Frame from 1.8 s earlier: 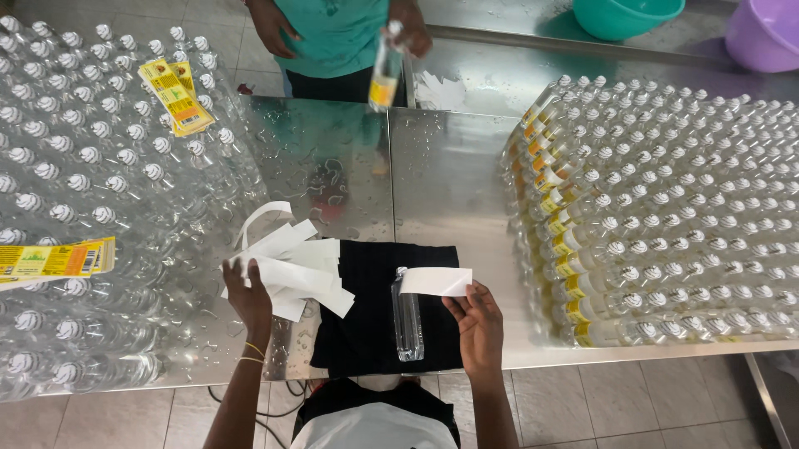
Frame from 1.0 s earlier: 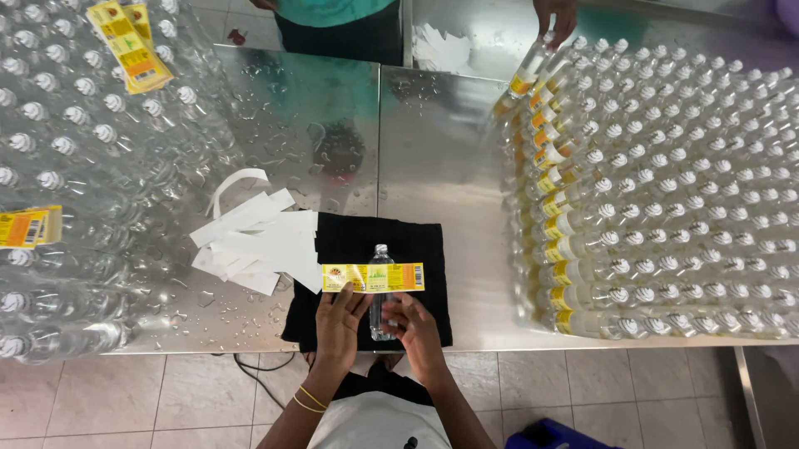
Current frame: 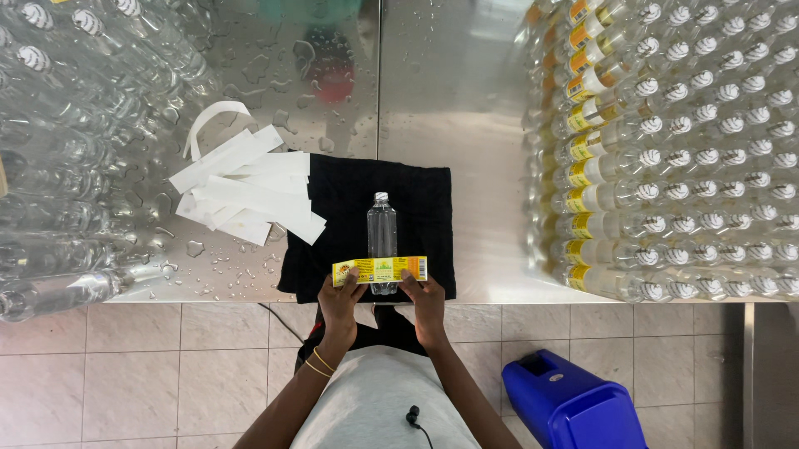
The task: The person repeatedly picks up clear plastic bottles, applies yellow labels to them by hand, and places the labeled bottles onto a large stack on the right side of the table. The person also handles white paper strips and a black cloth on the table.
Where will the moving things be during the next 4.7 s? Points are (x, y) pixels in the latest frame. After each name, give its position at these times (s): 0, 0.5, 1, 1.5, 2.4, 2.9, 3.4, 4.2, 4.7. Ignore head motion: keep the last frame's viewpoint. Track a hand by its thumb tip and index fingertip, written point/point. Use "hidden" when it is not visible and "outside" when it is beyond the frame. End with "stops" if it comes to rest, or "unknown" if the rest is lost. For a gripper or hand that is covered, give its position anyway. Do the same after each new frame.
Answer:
clear plastic bottle: (382, 242) (382, 242) (386, 235) (381, 248) (532, 290) (590, 282) stops
yellow bottle label: (381, 269) (381, 268) (395, 260) (410, 268) (506, 282) (559, 277) stops
clear plastic bottle: hidden hidden hidden hidden hidden hidden hidden (43, 275) (184, 258)
left hand: (357, 267)/(350, 275) (359, 266)/(354, 277) (370, 265)/(355, 263) (394, 247)/(374, 226) (509, 300)/(519, 266) (487, 295)/(479, 248) (404, 282)/(404, 228) outside outside
right hand: (402, 271)/(407, 267) (400, 269)/(407, 266) (393, 272)/(412, 257) (401, 292)/(418, 258) (491, 292)/(529, 278) (550, 280)/(584, 293) (420, 219)/(399, 188) (54, 327)/(25, 276) (181, 269)/(204, 211)

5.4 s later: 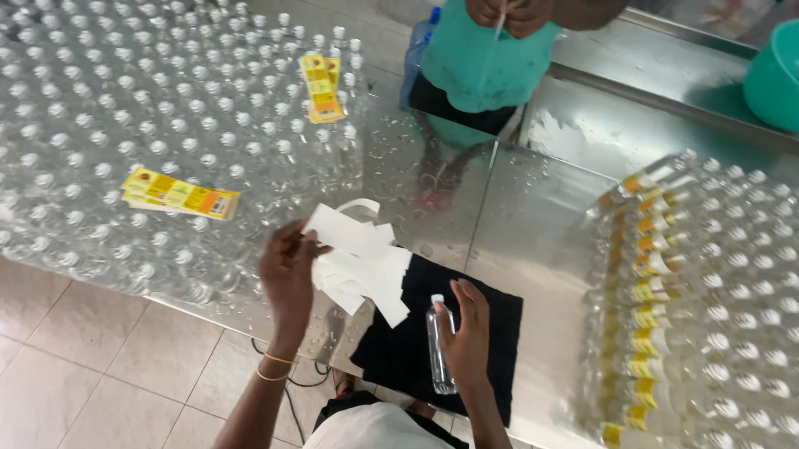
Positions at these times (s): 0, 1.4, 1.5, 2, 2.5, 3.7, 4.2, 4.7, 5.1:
clear plastic bottle: (442, 345) (458, 346) stops
yellow bottle label: (343, 232) (473, 350) (475, 356) (478, 347) (456, 342) (493, 308) (506, 323) (455, 343) (467, 347)
white backing paper strip: hidden hidden hidden hidden hidden (411, 285) (369, 272) hidden hidden
left hand: (311, 234)/(304, 224) (464, 317)/(470, 308) (464, 318)/(472, 312) (474, 324)/(481, 317) (463, 316)/(459, 288) (378, 280)/(387, 279) (445, 320)/(460, 313) (420, 326)/(442, 323) (454, 348)/(457, 355)
right hand: (433, 309)/(451, 283) (482, 319)/(485, 308) (484, 319)/(487, 307) (495, 322)/(487, 320) (500, 327)/(492, 320) (529, 332)/(524, 335) (519, 338)/(511, 336) (466, 393)/(461, 386) (517, 367)/(512, 352)

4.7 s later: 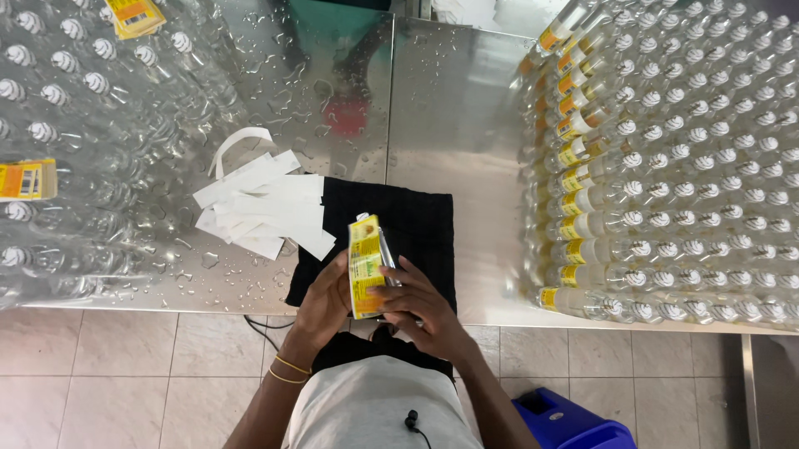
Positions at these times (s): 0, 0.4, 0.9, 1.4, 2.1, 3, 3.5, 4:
clear plastic bottle: (385, 256) (385, 256) (385, 256) (385, 256) (385, 256) (366, 267) (433, 263) (495, 283)
yellow bottle label: (366, 267) (397, 265) (386, 276) (385, 273) (386, 274) (400, 287) (428, 290) (515, 293)
left hand: (334, 257)/(361, 247) (373, 270)/(379, 276) (371, 287)/(367, 291) (378, 285)/(373, 293) (378, 285)/(373, 295) (379, 268)/(357, 249) (419, 279)/(408, 226) (459, 311)/(459, 265)
right hand: (383, 314)/(377, 309) (445, 270)/(441, 257) (401, 278)/(402, 280) (402, 278)/(403, 277) (398, 280)/(403, 277) (403, 301)/(417, 268) (404, 295)/(414, 264) (454, 302)/(494, 255)

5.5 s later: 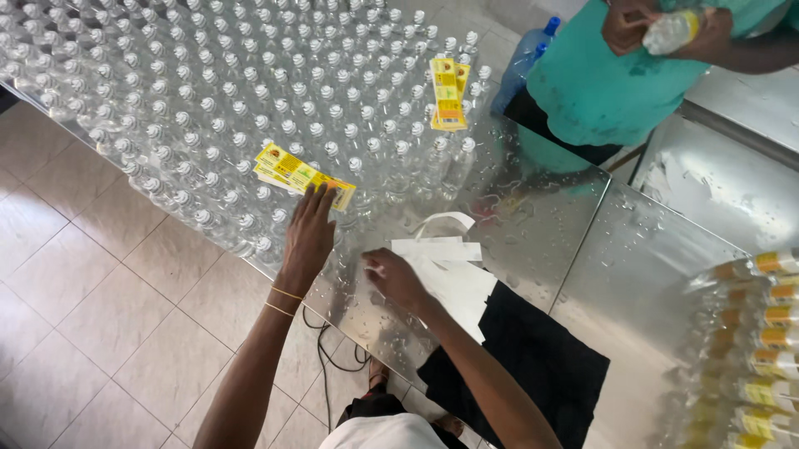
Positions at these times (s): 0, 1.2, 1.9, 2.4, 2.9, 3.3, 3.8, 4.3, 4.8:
clear plastic bottle: (375, 282) (516, 379) (521, 389) (562, 415) stops
yellow bottle label: (306, 177) (320, 161) (315, 173) (587, 349) (638, 403) (631, 432) (615, 413) (558, 375) (570, 422)
left hand: (333, 224)/(334, 191) (287, 156)/(288, 158) (302, 179)/(304, 174) (538, 331)/(536, 314) (584, 374)/(583, 361) (594, 386)/(595, 377) (582, 380)/(581, 370) (553, 342)/(551, 319) (574, 394)/(571, 362)
right hand: (367, 272)/(363, 255) (518, 352)/(538, 341) (507, 351)/(546, 334) (554, 352)/(580, 332) (604, 393)/(620, 367) (628, 393)/(629, 383) (607, 389)/(602, 378) (645, 428)/(623, 409) (597, 406)/(602, 390)

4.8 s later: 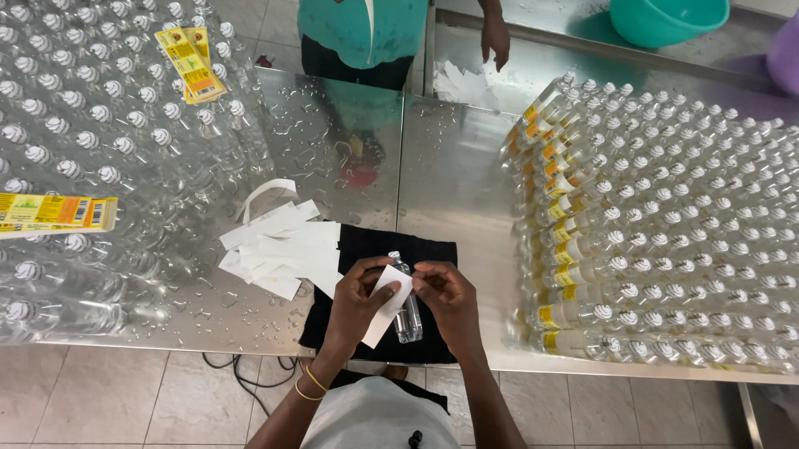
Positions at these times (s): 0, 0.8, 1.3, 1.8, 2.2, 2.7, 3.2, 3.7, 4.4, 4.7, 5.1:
clear plastic bottle: (406, 306) (406, 306) (406, 306) (406, 306) (406, 306) (406, 306) (406, 306) (406, 306) (406, 306) (420, 274) (415, 272)
yellow bottle label: (387, 306) (427, 276) (411, 249) (444, 244) (414, 288) (425, 283) (415, 306) (415, 306) (415, 306) (424, 297) (435, 292)
white backing paper strip: hidden hidden (340, 254) (292, 249) hidden hidden hidden hidden hidden hidden hidden
left hand: (398, 283)/(391, 259) (396, 285)/(404, 274) (309, 256)/(316, 256) (341, 265)/(361, 265) (396, 289)/(401, 286) (400, 301)/(396, 306) (389, 317)/(383, 318) (388, 318)/(384, 322) (393, 315)/(386, 321) (402, 312)/(392, 316) (402, 284)/(380, 264)
right hand: (416, 281)/(418, 267) (407, 287)/(414, 272) (448, 266)/(456, 258) (461, 268)/(467, 258) (447, 330)/(436, 315) (443, 325)/(435, 314) (428, 318)/(430, 312) (427, 315)/(426, 319) (422, 314)/(423, 318) (415, 312)/(431, 309) (421, 328)/(457, 286)

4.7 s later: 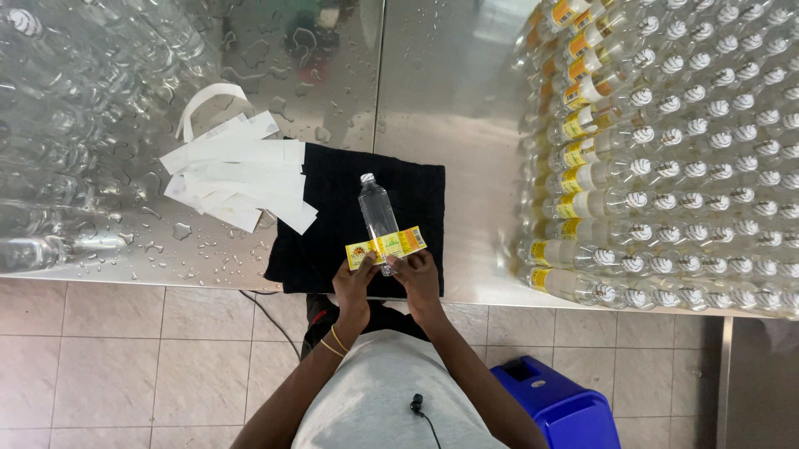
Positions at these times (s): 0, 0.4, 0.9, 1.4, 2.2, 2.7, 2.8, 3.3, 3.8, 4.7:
clear plastic bottle: (380, 222) (359, 230) (377, 233) (433, 237) (560, 215) (551, 243) (551, 243) hidden hidden hidden
yellow bottle label: (386, 247) (386, 255) (386, 268) (406, 256) (545, 222) (518, 246) (518, 246) hidden hidden hidden
clear plastic bottle: hidden hidden hidden hidden hidden hidden hidden (5, 21) (152, 24) (335, 214)
left hand: (372, 251)/(364, 253) (364, 229)/(341, 202) (394, 245)/(368, 197) (406, 271)/(396, 216) (451, 249)/(438, 192) (291, 232)/(311, 209) (268, 216)/(300, 186) outside/(30, 163) outside outside
right hand: (384, 255)/(406, 247) (385, 278)/(432, 228) (367, 267)/(390, 220) (387, 255)/(434, 200) (554, 223)/(563, 195) (425, 225)/(424, 199) (315, 274)/(309, 227) (75, 247)/(81, 190) (172, 33)/outside (342, 173)/(366, 149)

